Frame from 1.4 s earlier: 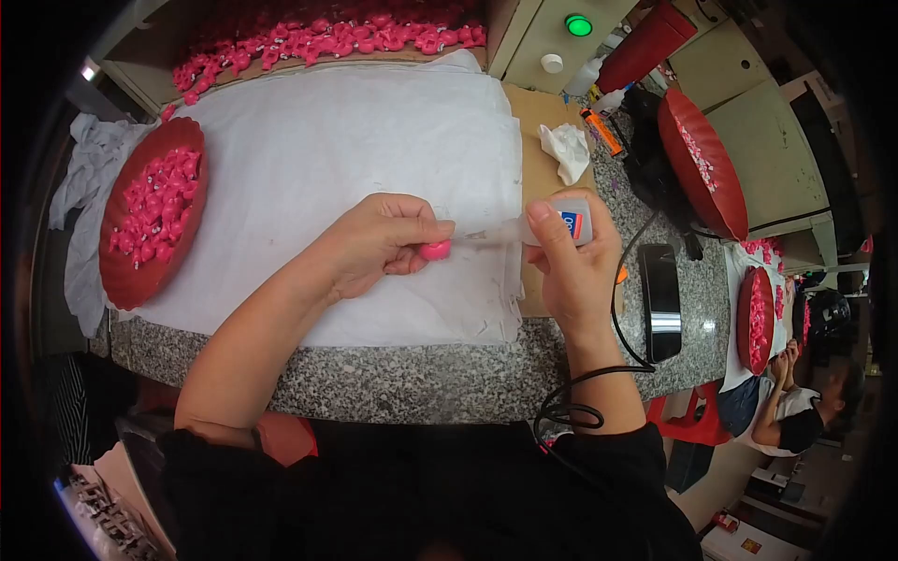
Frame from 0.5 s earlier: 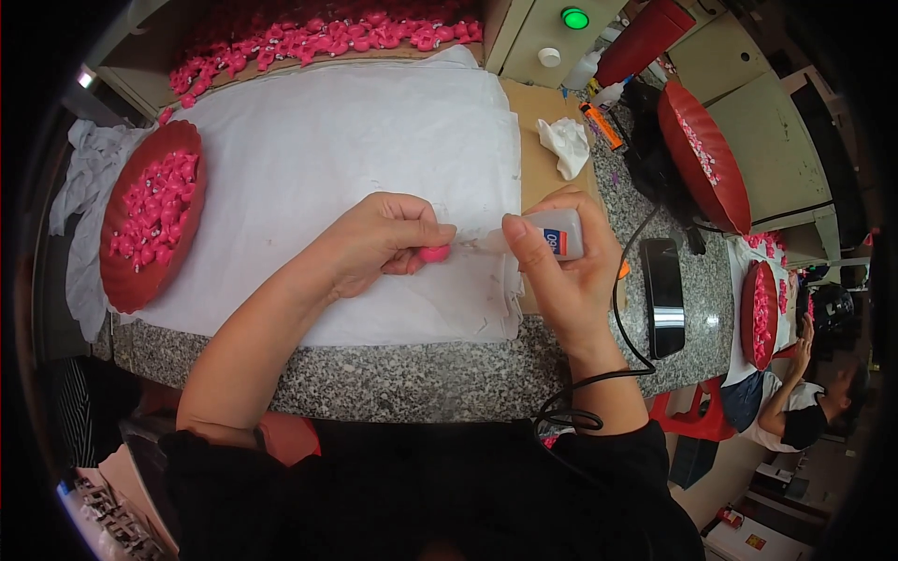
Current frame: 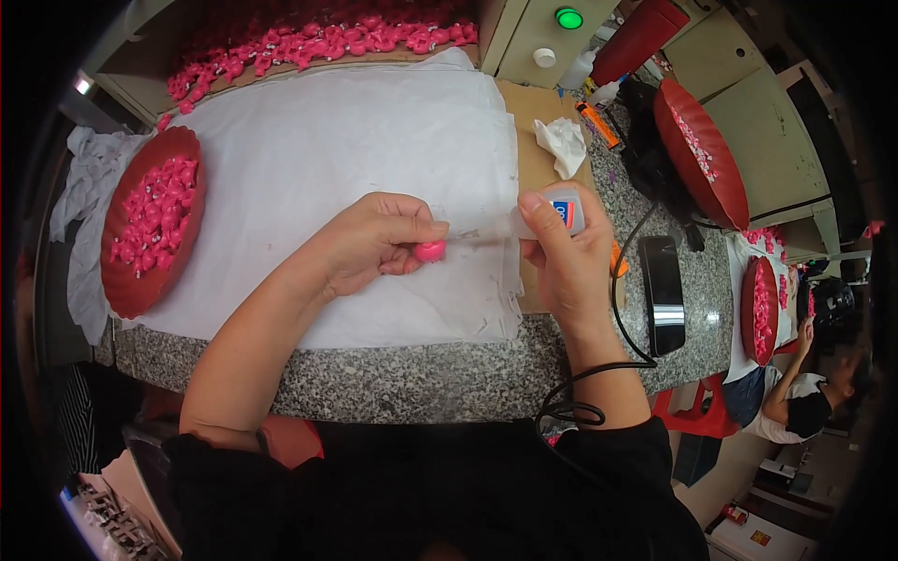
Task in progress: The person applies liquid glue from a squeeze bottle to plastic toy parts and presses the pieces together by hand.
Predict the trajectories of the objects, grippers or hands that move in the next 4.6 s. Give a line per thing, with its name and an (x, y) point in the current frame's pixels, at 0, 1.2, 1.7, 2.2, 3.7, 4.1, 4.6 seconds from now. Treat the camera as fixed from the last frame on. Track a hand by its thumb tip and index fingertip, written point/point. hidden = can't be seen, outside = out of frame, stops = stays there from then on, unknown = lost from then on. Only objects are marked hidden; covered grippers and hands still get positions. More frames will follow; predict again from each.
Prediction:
small glue squeeze bottle: (550, 216) (532, 213) (526, 228) (504, 246) stops
pink plastic toy figure: (429, 251) (428, 211) (439, 219) (451, 231) (450, 244) stops
left hand: (445, 226)/(429, 245) (446, 228)/(436, 220) (446, 236)/(456, 207) (450, 250)/(465, 214) (437, 257)/(459, 221) stops
right hand: (530, 197)/(538, 209) (542, 207)/(522, 193) (536, 197)/(514, 195) (484, 219)/(475, 236) (471, 233)/(474, 248) (471, 232)/(466, 240) (468, 234)/(463, 243)

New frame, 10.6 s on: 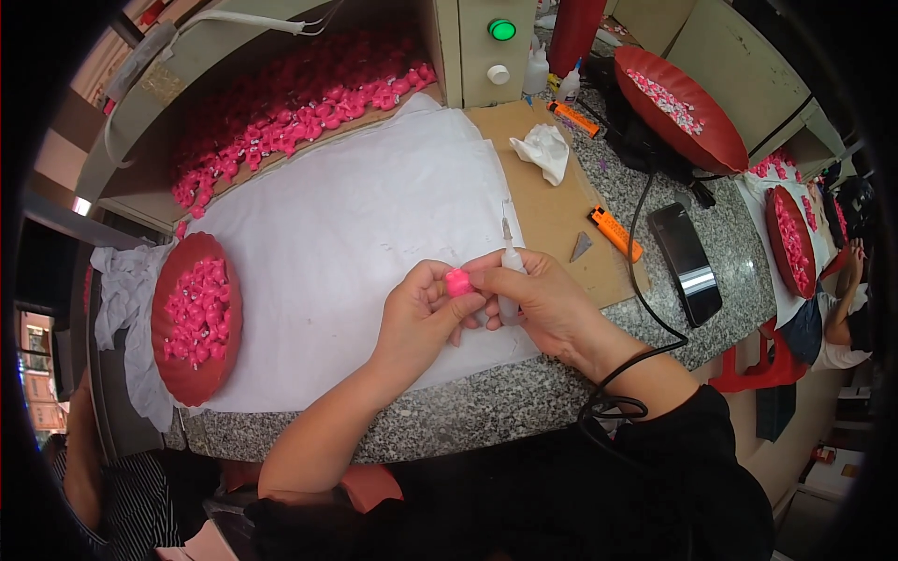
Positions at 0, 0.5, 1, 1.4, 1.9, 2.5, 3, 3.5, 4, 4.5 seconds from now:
small glue squeeze bottle: (511, 280) (513, 281) (514, 275) (521, 280) (524, 284) (569, 250) (567, 251) stops
pink plastic toy figure: (457, 283) (460, 284) (455, 272) (216, 276) hidden hidden hidden hidden hidden hidden
left hand: (478, 297)/(468, 286) (481, 299)/(469, 288) (467, 287)/(462, 269) (234, 283)/(219, 268) (328, 146)/(331, 143) (390, 36)/(386, 26) (264, 86)/(259, 80) (285, 157)/(268, 161) (335, 148)/(329, 139) (272, 81)/(265, 78)
right hand: (480, 276)/(471, 279) (483, 279)/(472, 280) (486, 276)/(477, 271) (496, 270)/(493, 272) (496, 276)/(493, 283) (542, 253)/(536, 252) (543, 252)/(537, 250) (539, 254)/(534, 253) (537, 257)/(533, 255) (541, 261)/(534, 258)

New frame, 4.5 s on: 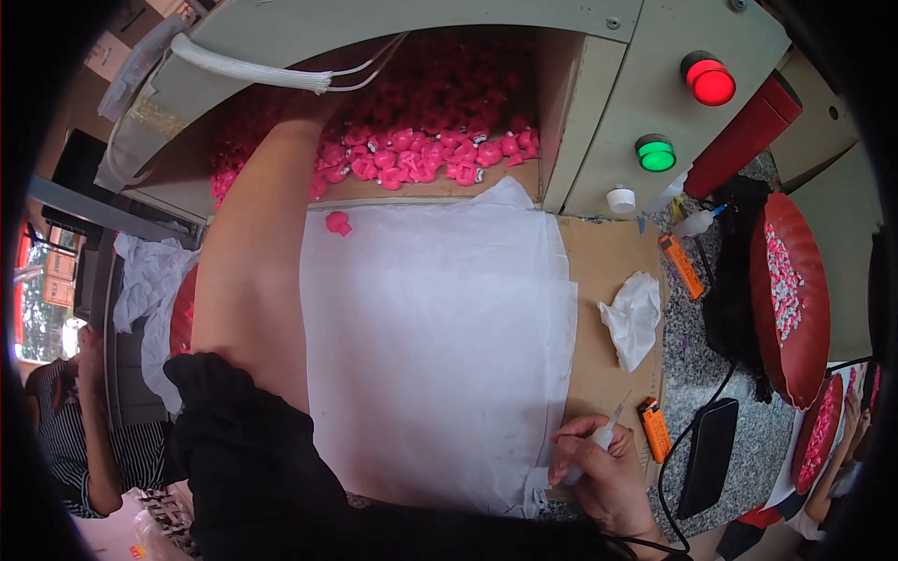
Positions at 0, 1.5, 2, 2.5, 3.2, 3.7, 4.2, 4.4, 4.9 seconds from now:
small glue squeeze bottle: (591, 450) (545, 450) (531, 451) (529, 454) (598, 451) (609, 442) (614, 443) (615, 446) (580, 440)
pink plastic toy figure: hidden (509, 438) (487, 440) (488, 440) (557, 444) (577, 440) (579, 446) (580, 451) (541, 417)
left hand: (337, 78)/(330, 71) (489, 428)/(507, 436) (473, 435)/(489, 442) (479, 431)/(496, 438) (300, 110)/(290, 103) (442, 64)/(428, 37) (311, 108)/(309, 83) (311, 120)/(308, 94) (494, 407)/(516, 408)
right hand: (568, 447)/(563, 439) (500, 459)/(508, 424) (491, 454)/(497, 426) (492, 454)/(498, 433) (566, 450)/(569, 430) (591, 442)/(591, 419) (596, 455)/(588, 430) (601, 460)/(586, 438) (539, 434)/(552, 414)

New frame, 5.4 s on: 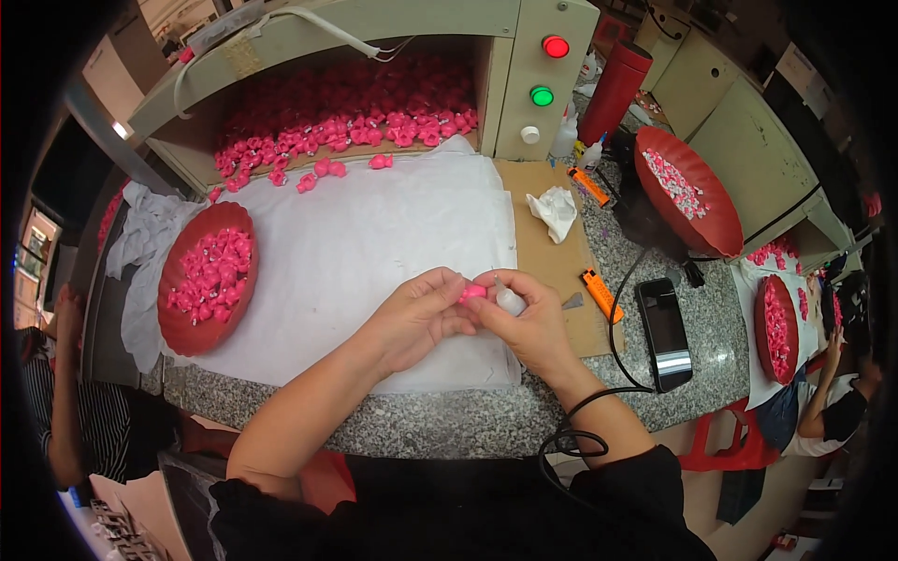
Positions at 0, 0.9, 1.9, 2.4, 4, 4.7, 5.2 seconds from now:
small glue squeeze bottle: (508, 300) (564, 165) (580, 158) (579, 157) (578, 158) (500, 289) (484, 301)
pink plastic toy figure: (473, 293) (456, 284) hidden hidden hidden (452, 295) (448, 300)
white control knob: (530, 135) (545, 136) (555, 131) (553, 131) (545, 133) (532, 135) (532, 135)
left hand: (459, 274)/(469, 292) (446, 269)/(465, 280) (458, 267)/(475, 277) (459, 269)/(475, 276) (461, 271)/(478, 280) (442, 278)/(454, 290) (437, 276)/(455, 295)
right hand: (477, 303)/(477, 285) (562, 128)/(557, 137) (569, 122)/(569, 128) (568, 122)/(569, 129) (562, 124)/(567, 133) (470, 289)/(472, 279) (452, 319)/(460, 295)

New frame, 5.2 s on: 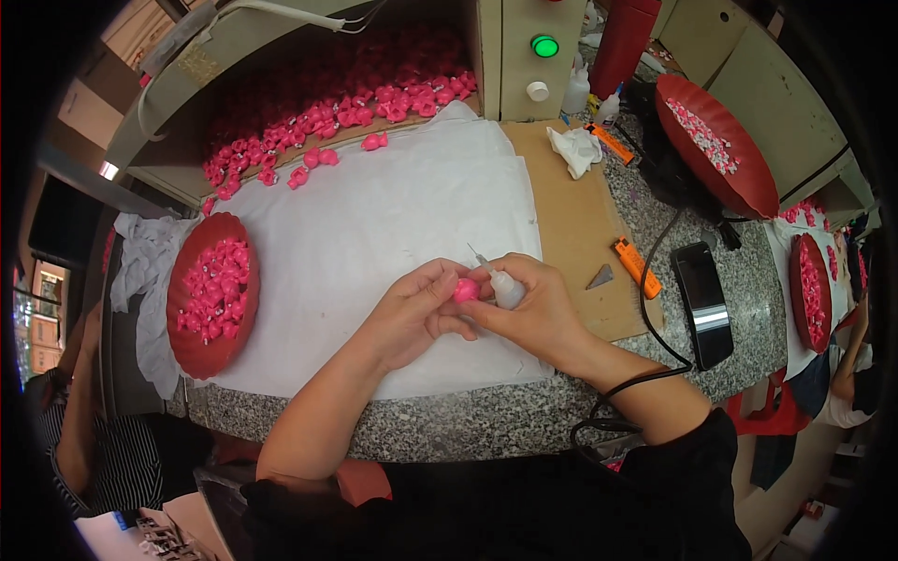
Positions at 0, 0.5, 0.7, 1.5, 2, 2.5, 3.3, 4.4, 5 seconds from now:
small glue squeeze bottle: (505, 288) (506, 297) (508, 297) (509, 299) (512, 303) (511, 305) (513, 293) (509, 294) (539, 249)
pink plastic toy figure: (464, 290) (468, 297) (470, 298) (470, 298) (474, 297) (470, 298) (468, 292) (466, 293) (447, 282)
left hand: (449, 267)/(472, 284) (448, 273)/(473, 292) (452, 277)/(477, 293) (459, 282)/(473, 298) (466, 281)/(471, 291) (461, 279)/(462, 292) (448, 261)/(473, 283) (464, 269)/(474, 284) (445, 256)/(446, 268)
right hand: (471, 312)/(477, 283) (475, 316)/(476, 287) (476, 319)/(478, 287) (473, 318)/(481, 297) (479, 317)/(485, 290) (478, 317)/(481, 291) (477, 309)/(475, 287) (473, 309)/(477, 285) (532, 242)/(534, 233)

